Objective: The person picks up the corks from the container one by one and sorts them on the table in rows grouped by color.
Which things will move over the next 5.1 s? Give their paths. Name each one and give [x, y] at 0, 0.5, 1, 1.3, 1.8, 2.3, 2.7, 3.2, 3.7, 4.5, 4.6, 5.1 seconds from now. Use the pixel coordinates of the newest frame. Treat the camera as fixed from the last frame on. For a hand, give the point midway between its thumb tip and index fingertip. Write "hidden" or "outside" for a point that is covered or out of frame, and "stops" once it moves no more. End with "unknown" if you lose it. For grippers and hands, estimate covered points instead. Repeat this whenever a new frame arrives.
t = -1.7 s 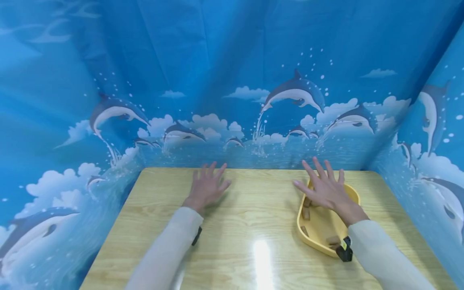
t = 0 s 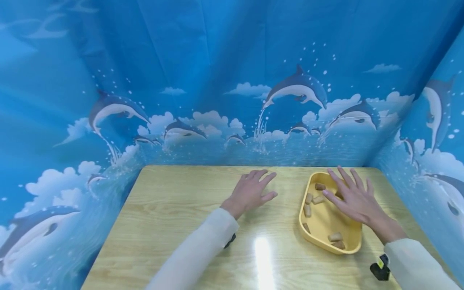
light tan cork: [335, 237] [335, 237] [335, 237] [335, 237] [335, 237] [335, 237] [335, 237] [335, 237] [335, 237] [328, 236] [327, 235] [314, 223]
left hand: [276, 183] [291, 190] [306, 198] [315, 203] [325, 213] [331, 221] [333, 226] [331, 229] [336, 239] [328, 239] [326, 238] [315, 225]
right hand: [326, 180] [333, 184] [337, 188] [339, 189] [340, 191] [340, 192] [339, 193] [336, 194] [333, 195] stops

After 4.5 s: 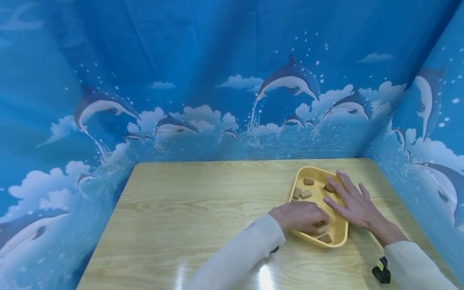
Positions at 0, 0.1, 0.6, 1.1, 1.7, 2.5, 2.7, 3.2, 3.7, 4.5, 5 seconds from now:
light tan cork: [323, 229] [321, 228] [308, 216] [297, 209] [274, 201] [236, 190] [230, 189] [218, 187] [211, 187] stops
left hand: [322, 231] [321, 230] [310, 218] [299, 210] [275, 203] [236, 191] [230, 190] [217, 188] [211, 188] stops

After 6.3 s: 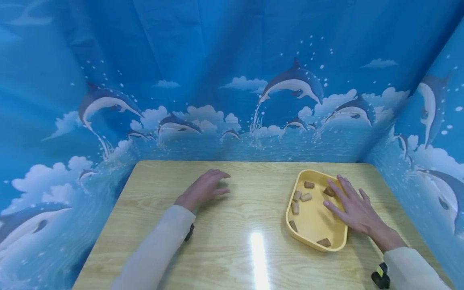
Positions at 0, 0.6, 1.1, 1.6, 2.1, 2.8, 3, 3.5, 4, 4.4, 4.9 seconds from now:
left hand: [229, 184] [249, 186] [266, 189] [284, 193] [299, 200] [306, 207] [305, 209] [302, 214] [300, 209] [303, 204] [311, 210]

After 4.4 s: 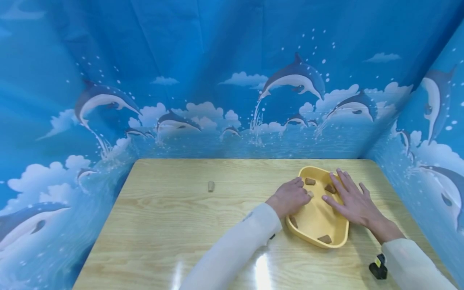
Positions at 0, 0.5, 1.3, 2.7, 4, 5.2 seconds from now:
light tan cork: hidden hidden [303, 206] [247, 189] [221, 186] [223, 187]
left hand: [304, 202] [313, 208] [308, 207] [250, 190] [223, 186] [224, 188]

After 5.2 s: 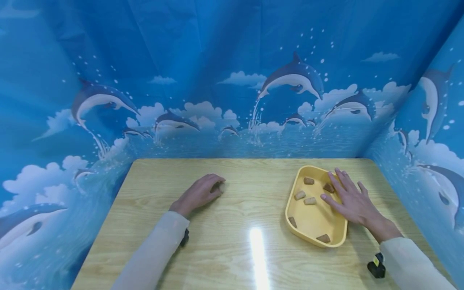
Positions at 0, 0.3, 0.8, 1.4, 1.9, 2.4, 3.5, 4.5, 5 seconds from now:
left hand: [223, 188] [223, 187] [225, 186] [235, 185] [253, 181] [274, 180] [308, 189] [308, 191] [305, 193]

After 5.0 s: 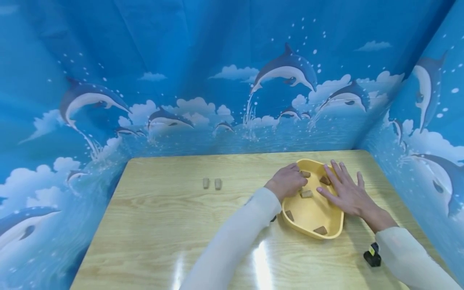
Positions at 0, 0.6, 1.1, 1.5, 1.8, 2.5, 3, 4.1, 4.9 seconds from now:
light tan cork: hidden hidden [304, 184] [295, 181] [282, 178] [249, 178] [237, 179] [229, 183] [228, 184]
left hand: [301, 187] [305, 186] [306, 187] [298, 182] [283, 179] [250, 178] [237, 180] [229, 183] [229, 184]

